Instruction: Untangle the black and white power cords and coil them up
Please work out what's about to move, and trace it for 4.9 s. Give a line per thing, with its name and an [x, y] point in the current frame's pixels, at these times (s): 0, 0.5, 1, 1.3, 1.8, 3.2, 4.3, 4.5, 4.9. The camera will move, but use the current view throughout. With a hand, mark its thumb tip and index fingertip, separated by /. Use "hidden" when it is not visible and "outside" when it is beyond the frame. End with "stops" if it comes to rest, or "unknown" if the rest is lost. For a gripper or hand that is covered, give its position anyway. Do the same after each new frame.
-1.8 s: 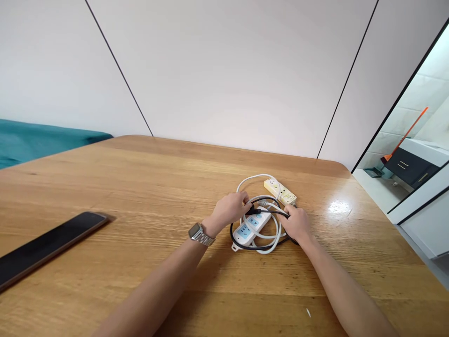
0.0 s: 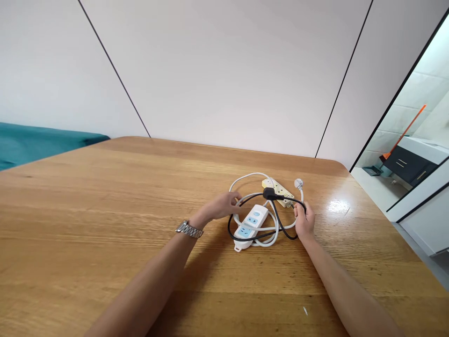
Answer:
white and blue power strip with white cord: [250, 226] [252, 237] [251, 235] [253, 226] [248, 236] [246, 225] stops
left hand: [242, 209]/[244, 203] [273, 240]/[279, 220] [271, 211]/[269, 210] [257, 204]/[254, 193] [269, 220]/[270, 221] [246, 186]/[242, 196] [138, 92]/[161, 114] [113, 90]/[140, 109] [119, 83]/[152, 106]
right hand: [298, 203]/[294, 209] [291, 200]/[295, 202] [296, 192]/[303, 200] [294, 193]/[299, 200] [299, 189]/[301, 202] [295, 208]/[304, 220] [292, 210]/[296, 216] [295, 211]/[298, 216] [294, 204]/[298, 213]

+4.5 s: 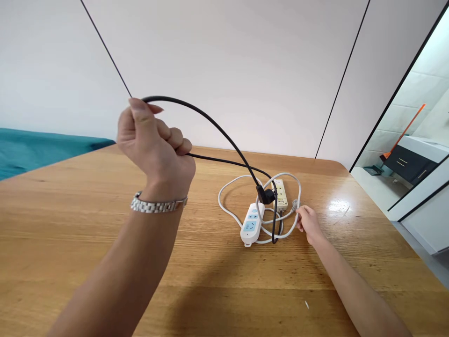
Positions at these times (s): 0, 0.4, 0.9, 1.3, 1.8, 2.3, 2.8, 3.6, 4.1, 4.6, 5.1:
white and blue power strip with white cord: [252, 223] [251, 224] [252, 222] [252, 222] [252, 222] [253, 219] [255, 230] [252, 209] [245, 225] [263, 214] [255, 207]
left hand: [129, 102]/[153, 119] [134, 96]/[165, 116] [157, 111]/[180, 131] [188, 121]/[200, 137] [174, 107]/[186, 112] [165, 107]/[181, 113] [261, 125]/[269, 135] [276, 235]/[281, 224] [270, 202]/[270, 205] [265, 226]/[266, 223] [288, 234]/[278, 242]
right hand: [295, 210]/[299, 215] [295, 204]/[298, 212] [300, 205]/[299, 200] [302, 206]/[302, 200] [310, 213]/[315, 212] [309, 220]/[306, 223] [313, 196]/[304, 196] [326, 198]/[322, 200] [332, 204]/[328, 204] [336, 205]/[333, 212] [334, 212]/[333, 207]

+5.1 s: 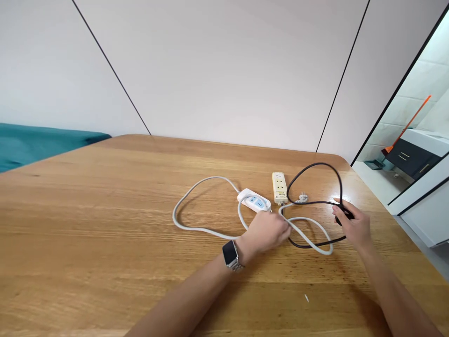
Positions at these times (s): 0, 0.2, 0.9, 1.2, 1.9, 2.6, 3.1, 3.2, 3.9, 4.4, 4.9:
left hand: [288, 228]/[278, 236] [286, 220]/[276, 220] [282, 216]/[292, 208] [284, 222]/[298, 201] [279, 185]/[277, 185] [287, 193]/[275, 187] [275, 171]/[275, 165] [273, 169]/[275, 164] [302, 151]/[303, 158] outside [276, 155]/[262, 171]
right hand: [334, 206]/[333, 201] [339, 214]/[336, 212] [328, 246]/[330, 252] [303, 245]/[309, 253] [295, 220]/[293, 214] [311, 219]/[316, 230] [303, 188]/[310, 197] [314, 168]/[321, 178] [294, 166]/[294, 175] [286, 178]/[286, 187] [316, 162]/[309, 177]

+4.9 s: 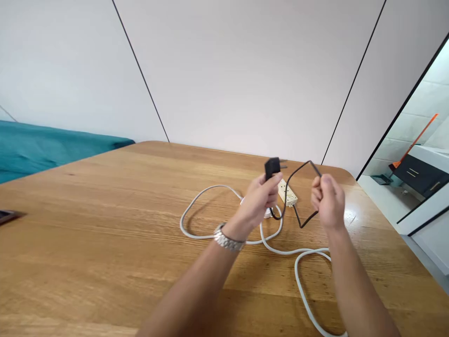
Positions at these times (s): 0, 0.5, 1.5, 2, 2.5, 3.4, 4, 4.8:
cream power strip with black cord: [287, 194] [285, 192] [288, 205] [292, 215] [301, 198] [276, 209] [282, 211] [309, 200]
left hand: [285, 169]/[272, 182] [243, 154]/[241, 166] [284, 178]/[266, 187] [217, 150]/[216, 157] [318, 195]/[297, 205] [249, 149]/[249, 165] [281, 179]/[269, 184] [311, 214]/[299, 207]
right hand: [321, 176]/[314, 189] [256, 238]/[280, 240] [320, 186]/[314, 184] [305, 184]/[311, 195] [314, 174]/[315, 188] [265, 216]/[272, 203] [290, 224]/[289, 208] [308, 191]/[316, 180]

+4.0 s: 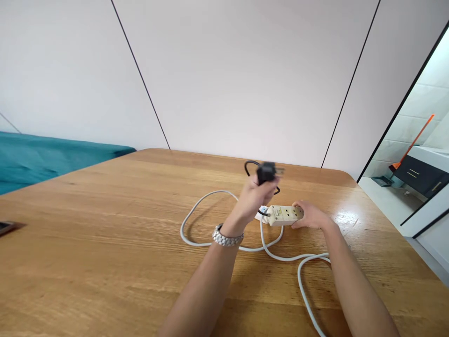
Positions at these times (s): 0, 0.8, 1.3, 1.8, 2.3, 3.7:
cream power strip with black cord: [283, 215] [310, 204] [316, 224] [308, 225] [323, 214] [313, 207]
left hand: [282, 182]/[270, 188] [313, 217]/[300, 211] [306, 200]/[298, 217] [301, 206]/[291, 197] [308, 227]/[303, 205] [297, 245]/[294, 234]
right hand: [292, 228]/[291, 212] [309, 195]/[317, 182] [302, 190]/[314, 197] [302, 196]/[305, 205] [319, 189]/[332, 191] [291, 218]/[298, 206]

